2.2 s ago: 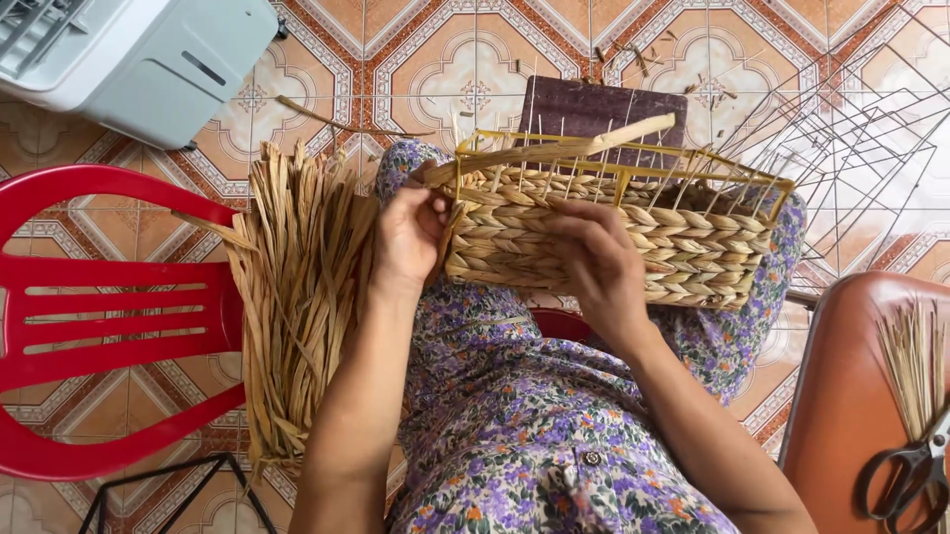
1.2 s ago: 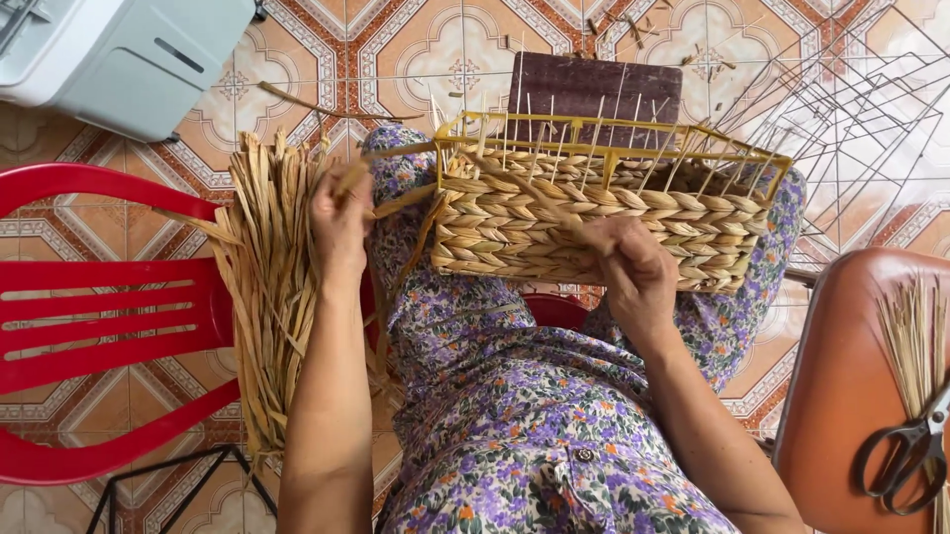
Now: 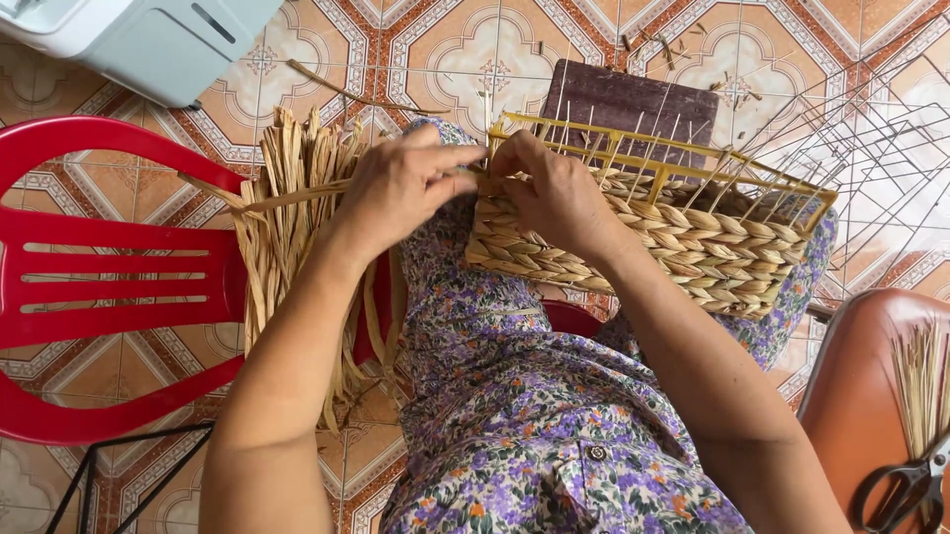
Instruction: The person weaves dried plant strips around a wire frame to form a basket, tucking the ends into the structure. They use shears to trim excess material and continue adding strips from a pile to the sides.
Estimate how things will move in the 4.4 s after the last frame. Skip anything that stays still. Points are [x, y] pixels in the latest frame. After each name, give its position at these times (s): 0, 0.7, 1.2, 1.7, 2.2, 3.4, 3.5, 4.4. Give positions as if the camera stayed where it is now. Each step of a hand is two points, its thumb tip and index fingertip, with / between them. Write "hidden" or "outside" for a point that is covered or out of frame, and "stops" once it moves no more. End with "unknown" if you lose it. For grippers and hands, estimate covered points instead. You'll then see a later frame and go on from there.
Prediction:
woven basket with yellow wire frame: [646, 220] [666, 222] [638, 223] [615, 237] [647, 239] [654, 236] stops
long dried plant strip: [371, 319] [445, 193] [622, 325] [678, 321] [615, 352] [667, 342] [668, 344] [613, 310]
short dried plant strip: [304, 194] [304, 219] [665, 236] [644, 276] [687, 304] [540, 239] [545, 243] hidden
left hand: [476, 189]/[476, 155] [481, 163]/[485, 159] [471, 187]/[504, 152] [627, 327]/[623, 255] [648, 294]/[655, 284] [649, 283]/[655, 267] [635, 280]/[650, 263] [636, 293]/[642, 316]
right hand: [505, 181]/[504, 168] [496, 163]/[512, 159] [809, 240]/[814, 245] [735, 285]/[732, 260] [735, 320]/[748, 290] [737, 293]/[755, 282] [746, 283]/[763, 283] [714, 316]/[732, 284]

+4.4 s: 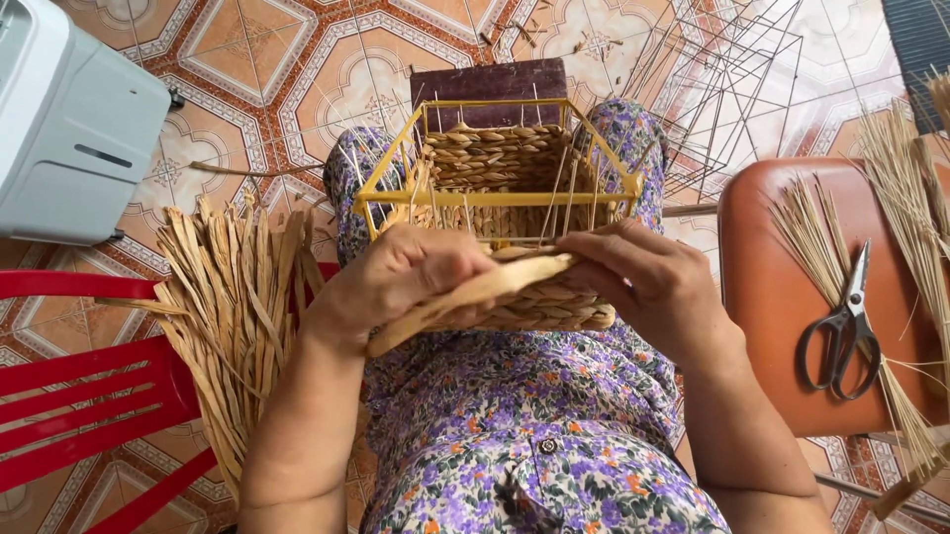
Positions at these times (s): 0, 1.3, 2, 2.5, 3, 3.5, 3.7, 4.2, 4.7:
long dried plant strip: [468, 294] [406, 298] [344, 276] [243, 372] [279, 353] [287, 421] [265, 443] [261, 332] [387, 205]
short dried plant strip: hidden hidden hidden [492, 121] [633, 92] [502, 282] [490, 300] hidden hidden
left hand: [475, 272]/[499, 289] [543, 314]/[514, 231] [526, 293]/[498, 265] [374, 231]/[388, 232] [555, 221]/[542, 224] [481, 262]/[468, 249] [444, 275]/[452, 251] [471, 267]/[474, 254] [484, 260]/[485, 243]
right hand: [574, 264]/[571, 230] [574, 239]/[566, 227] [622, 231]/[611, 221] [554, 246]/[559, 227] [573, 235]/[581, 221] [554, 239]/[550, 230] [554, 235]/[562, 233] [540, 259]/[533, 232] [540, 238]/[538, 224]

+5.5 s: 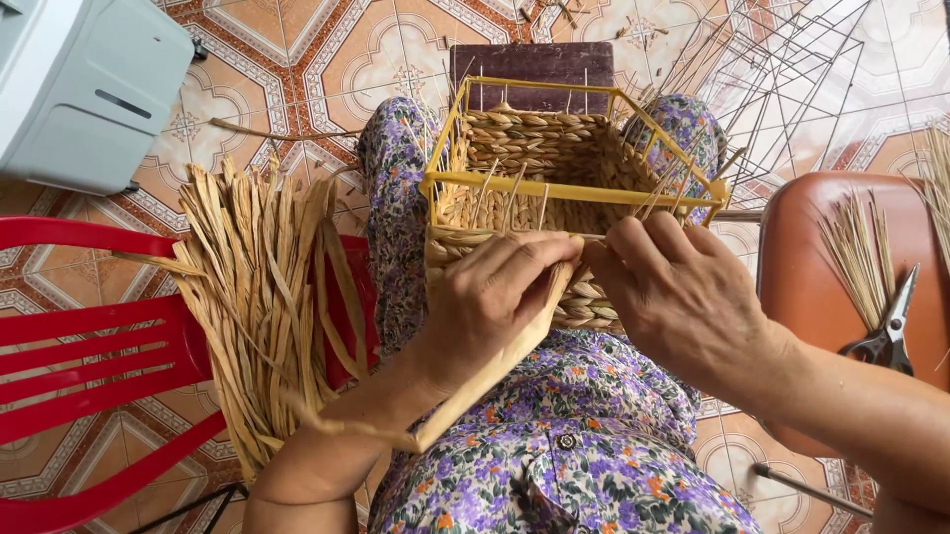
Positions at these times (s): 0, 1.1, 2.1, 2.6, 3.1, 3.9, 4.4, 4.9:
long dried plant strip: [482, 378] [484, 357] [527, 332] [563, 232] [558, 219] [531, 270] hidden hidden
left hand: [568, 274]/[572, 243] [583, 291]/[590, 267] [584, 297]/[583, 275] [567, 276]/[577, 251] [537, 254]/[543, 234] [507, 317]/[493, 305] unknown
right hand: [616, 277]/[596, 241] [577, 247]/[566, 249] [585, 194]/[562, 203] [588, 246]/[550, 237] [584, 197]/[557, 189] [577, 234]/[545, 222] [564, 234]/[545, 222] [649, 98]/[633, 98]

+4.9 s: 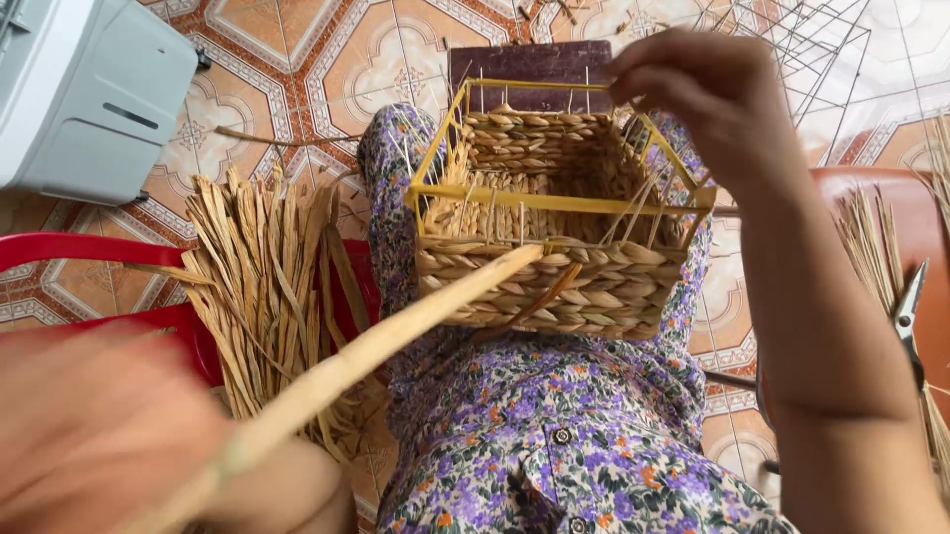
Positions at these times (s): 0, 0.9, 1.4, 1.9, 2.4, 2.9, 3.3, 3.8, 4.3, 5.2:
woven basket with yellow wire frame: [549, 211] [566, 204] [570, 192] [570, 194] [564, 198] [562, 199] [563, 197] [568, 200] stops
long dried plant strip: hidden [397, 310] [433, 256] [433, 256] [341, 307] [516, 270] [486, 334] [491, 248] [409, 225] [279, 364]
short dried plant strip: [537, 301] [537, 301] [580, 276] [530, 277] [500, 153] [450, 261] [483, 246] hidden hidden hidden
right hand: [636, 96]/[620, 96] [621, 235]/[705, 155] [667, 181]/[699, 136] [623, 245]/[618, 216] [569, 224]/[574, 210] [549, 232]/[551, 219] [550, 227]/[559, 223] [536, 256]/[525, 226] [549, 225]/[547, 211] [520, 226]/[529, 221]

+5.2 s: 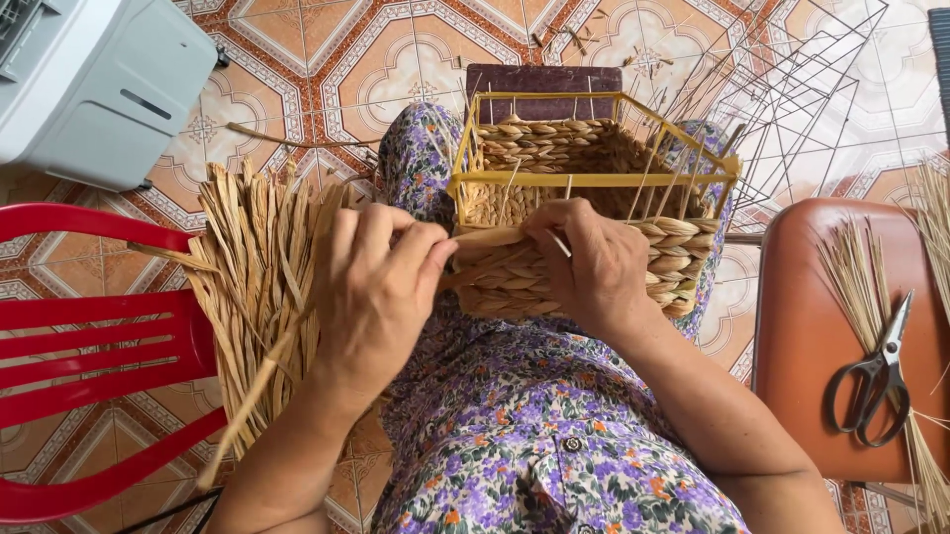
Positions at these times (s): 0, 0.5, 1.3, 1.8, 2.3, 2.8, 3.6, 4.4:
woven basket with yellow wire frame: [586, 208] [590, 208] [584, 209] [582, 208] [567, 209] [578, 208] stops
long dried plant strip: [289, 341] [365, 378] [500, 265] [488, 278] [460, 308] stops
short dried plant strip: hidden [463, 245] [525, 193] [463, 235] [437, 234] stops
tan dried plant strip: hidden hidden hidden hidden hidden hidden [283, 252] [490, 319]
left hand: [467, 255]/[448, 245] [478, 260]/[468, 250] [509, 235]/[504, 222] [466, 238]/[455, 225] [334, 231]/[325, 217] [288, 265]/[284, 271] [298, 261]/[294, 262] [424, 326]/[416, 313]
right hand: [534, 224]/[544, 219] [523, 254]/[519, 227] [537, 225]/[535, 210] [501, 236]/[500, 221] [602, 227]/[593, 209] [632, 234]/[632, 231] [625, 239]/[624, 235] [564, 333]/[575, 295]

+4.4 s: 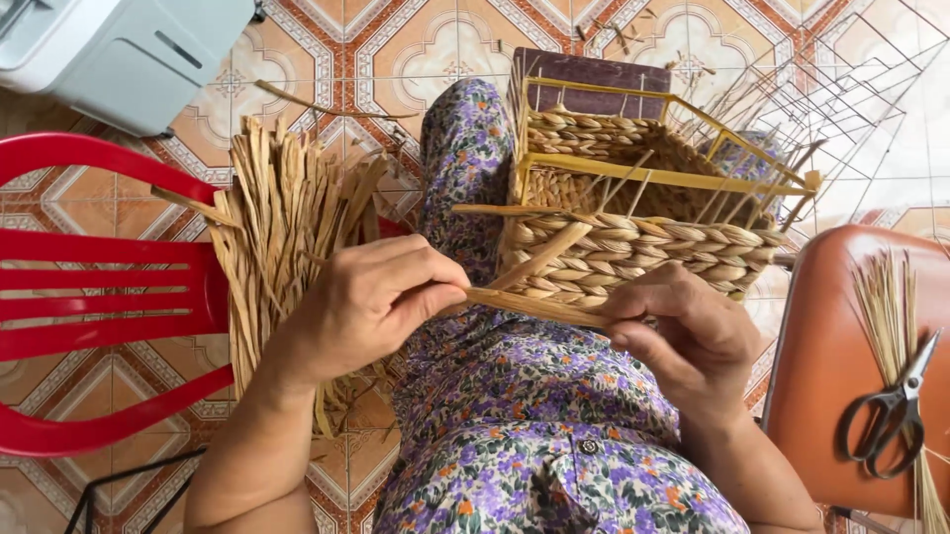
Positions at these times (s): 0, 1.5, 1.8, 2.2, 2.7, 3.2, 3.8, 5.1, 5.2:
woven basket with yellow wire frame: [646, 200] [644, 200] [641, 199] [639, 202] [639, 198] [643, 201] [628, 202] stops
long dried plant strip: [534, 260] [534, 260] [542, 258] [499, 221] [439, 155] [579, 148] [660, 105] [411, 202] [408, 199]
tan dried plant strip: [527, 306] [385, 236] [404, 225] [392, 250] [379, 275] [451, 289] [453, 280] stops
left hand: [473, 302]/[466, 288] [547, 230]/[537, 225] [554, 310]/[543, 209] [501, 237]/[511, 209] [515, 251]/[493, 243] [508, 201]/[524, 192] [489, 192]/[502, 196] [397, 179]/[420, 186] [381, 179]/[414, 192]
right hand: [612, 327]/[628, 290] [567, 233]/[572, 225] [571, 191]/[582, 188] [536, 232]/[540, 206] [537, 209]/[543, 198] [553, 252]/[536, 192] [622, 252]/[609, 231] [847, 414]/[874, 414] [851, 418]/[878, 418]

